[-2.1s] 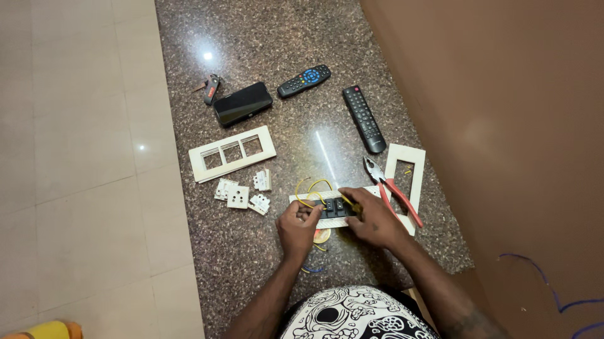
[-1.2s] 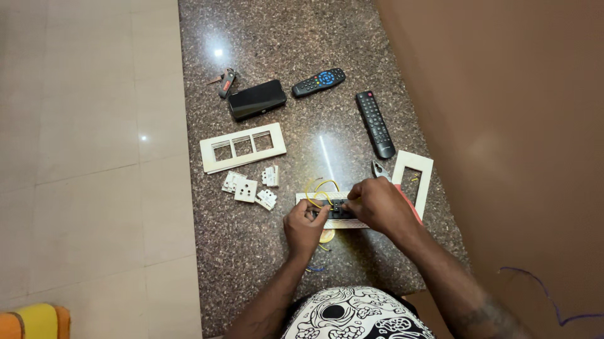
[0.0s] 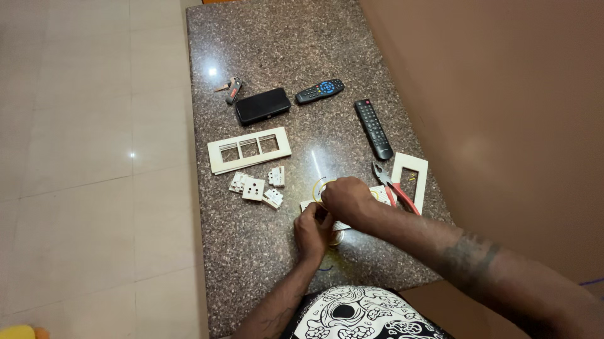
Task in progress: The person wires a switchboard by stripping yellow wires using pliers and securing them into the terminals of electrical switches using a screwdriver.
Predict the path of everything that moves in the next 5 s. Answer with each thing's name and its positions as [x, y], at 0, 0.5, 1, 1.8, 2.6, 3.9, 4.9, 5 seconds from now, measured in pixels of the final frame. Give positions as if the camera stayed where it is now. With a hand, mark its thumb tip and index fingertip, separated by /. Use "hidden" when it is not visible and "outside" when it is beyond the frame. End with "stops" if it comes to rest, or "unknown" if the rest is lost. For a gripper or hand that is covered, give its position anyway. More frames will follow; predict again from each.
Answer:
left hand: [333, 211]/[325, 212] [337, 213]/[318, 205] [331, 220]/[301, 211] [326, 210]/[317, 203] stops
right hand: [339, 209]/[343, 204] [338, 205]/[340, 201] [345, 204]/[346, 201] [354, 212]/[366, 214] [367, 212]/[371, 206] [367, 219]/[376, 219] [368, 211]/[375, 216] [366, 210]/[372, 212]

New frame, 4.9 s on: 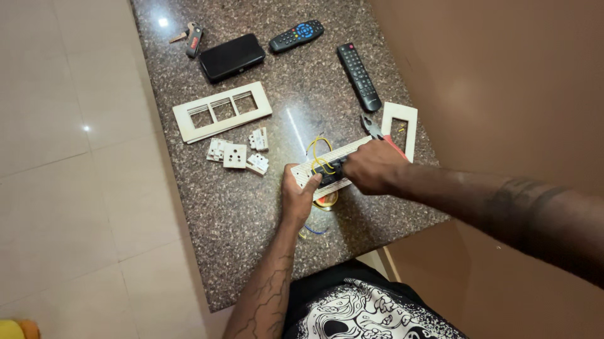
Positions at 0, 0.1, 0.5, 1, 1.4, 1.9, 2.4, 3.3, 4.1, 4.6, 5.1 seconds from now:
white switchboard with black switches: [334, 170] [335, 170] [331, 177] [337, 172] [347, 168] [355, 170] [350, 172] [340, 174] [325, 175] [318, 177] [319, 188]
yellow screwdriver: hidden hidden [363, 151] [368, 202] [380, 209] stops
left hand: [318, 176]/[305, 169] [318, 176]/[304, 169] [316, 179]/[295, 160] [306, 181]/[301, 163] [339, 160]/[334, 150] [348, 164]/[348, 157] [338, 167]/[340, 161] [324, 161]/[318, 160] [294, 214]/[287, 216] [300, 219]/[296, 219] [277, 184]/[271, 188]
right hand: [360, 174]/[368, 177] [358, 172]/[364, 175] [352, 159]/[359, 160] [363, 212]/[364, 202] [359, 177]/[361, 167] [369, 161]/[367, 155] [366, 178]/[368, 189] [367, 162]/[369, 163] [370, 180]/[377, 185] [351, 191]/[358, 161] [364, 193]/[364, 168]

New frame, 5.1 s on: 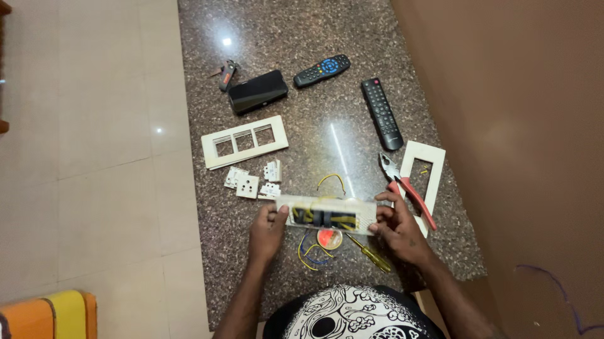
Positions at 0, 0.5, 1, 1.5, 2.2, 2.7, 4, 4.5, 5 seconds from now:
white switchboard with black switches: [326, 217] [326, 253] [336, 225] [334, 205] [335, 202] [335, 202] [334, 187] [335, 193] [337, 204]
yellow screwdriver: [371, 254] [371, 254] [371, 254] [371, 254] [371, 254] [371, 254] [414, 235] [413, 226] [407, 223]
short curved yellow wire: [331, 175] [331, 175] [373, 165] [365, 179] [353, 204] [363, 204] [383, 224] stops
short yellow wire piece: [300, 252] [300, 252] [300, 252] [300, 252] [303, 240] [308, 257] [321, 231] stops
left hand: [285, 208]/[282, 210] [282, 226]/[285, 227] [292, 220]/[293, 224] [293, 209]/[292, 202] [307, 250]/[294, 248] [302, 244]/[304, 246] [298, 199]/[283, 198] [298, 205]/[284, 202] [297, 201]/[290, 200]
right hand: [372, 228]/[376, 200] [363, 188]/[365, 186] [375, 178]/[380, 182] [367, 214]/[371, 220] [360, 213]/[369, 221] [372, 221]/[375, 227] [404, 247]/[400, 240] [389, 216]/[387, 224] [382, 220]/[377, 223]

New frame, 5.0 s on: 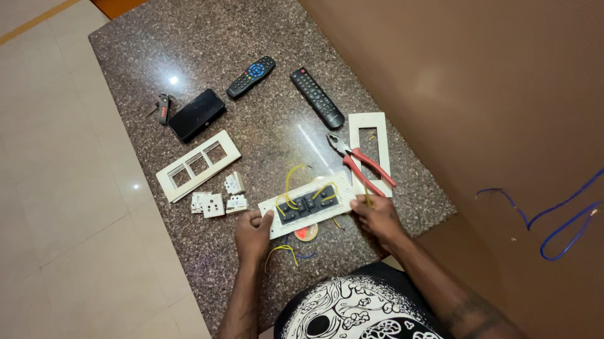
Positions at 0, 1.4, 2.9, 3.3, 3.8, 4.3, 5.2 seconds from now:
white switchboard with black switches: [308, 203] [380, 211] [368, 187] [368, 185] [372, 182] [397, 177] [401, 165]
yellow screwdriver: [368, 200] hidden [480, 214] [477, 213] [477, 215] [457, 215] [512, 244]
long blue wire: [528, 226] [502, 200] [551, 250] [556, 247] [576, 251] [541, 282] outside
left hand: [270, 213]/[263, 215] [336, 197]/[344, 194] [328, 178]/[337, 178] [328, 176]/[338, 176] [330, 176]/[341, 177] [356, 182]/[367, 178] [398, 233]/[395, 180]
right hand: [353, 204]/[350, 208] [472, 185]/[472, 185] [450, 202]/[448, 202] [447, 201]/[444, 199] [453, 202]/[441, 206] [421, 199]/[419, 196] [429, 203]/[430, 204]

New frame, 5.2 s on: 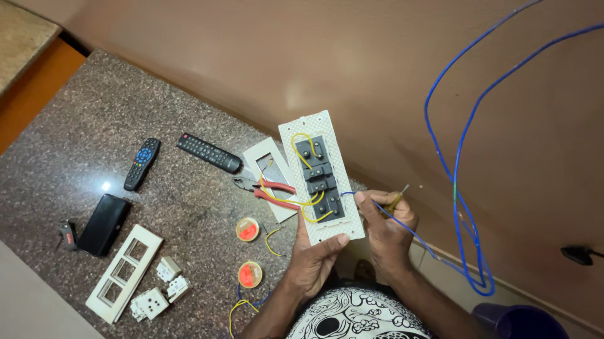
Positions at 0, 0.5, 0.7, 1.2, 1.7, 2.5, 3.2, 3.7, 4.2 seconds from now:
white switchboard with black switches: [319, 179] [321, 178] [321, 179] [327, 185] [322, 191] [323, 200] [333, 201] stops
yellow screwdriver: [394, 202] [398, 219] [393, 223] [403, 213] [394, 213] [389, 231] [388, 228] [398, 231] [406, 276]
long blue wire: [479, 282] [450, 329] [415, 323] [469, 296] [446, 291] [485, 333] [425, 300] [401, 269] [489, 269]
left hand: [345, 240]/[323, 194] [348, 240]/[328, 199] [349, 240]/[333, 201] [340, 253]/[333, 199] [312, 231]/[318, 203] [332, 231]/[336, 202] [326, 240]/[337, 192] [310, 213]/[348, 193] [317, 207]/[349, 188]
right hand: [361, 198]/[364, 199] [365, 208]/[378, 214] [362, 209]/[378, 214] [370, 205]/[383, 213] [359, 213]/[371, 217] [358, 226]/[360, 217] [368, 230]/[367, 229] [367, 245]/[375, 210] [393, 276]/[395, 259]

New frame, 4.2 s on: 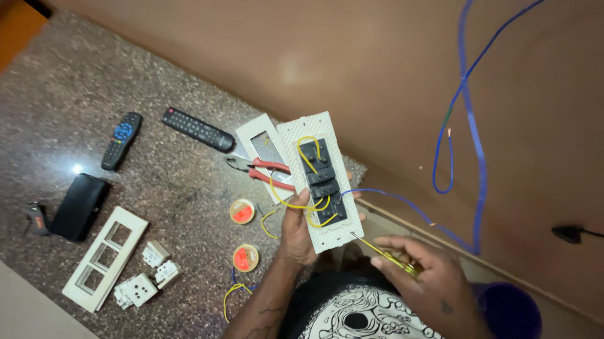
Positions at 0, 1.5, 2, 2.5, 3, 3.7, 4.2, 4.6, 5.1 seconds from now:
white switchboard with black switches: [321, 182] [320, 195] [323, 195] [327, 196] [327, 196] [335, 202] stops
yellow screwdriver: [391, 258] [362, 243] [370, 250] [373, 248] [371, 251] [384, 254] [388, 253] [380, 250] [391, 250]
long blue wire: [475, 250] [499, 210] [505, 207] [510, 217] [511, 220] [525, 222] [522, 217] [517, 215] [511, 221]
left hand: [303, 189]/[336, 168] [306, 205]/[333, 184] [310, 208]/[332, 182] [317, 211]/[335, 182] [317, 209]/[334, 182] [326, 213]/[350, 193] [323, 211]/[346, 189] stops
right hand: [378, 258]/[380, 241] [353, 250]/[355, 236] [357, 251]/[364, 238] [361, 250]/[369, 233] [359, 253]/[366, 236] [368, 253]/[375, 242] [372, 251]/[381, 241] [366, 250]/[374, 240] [382, 259]/[385, 235]

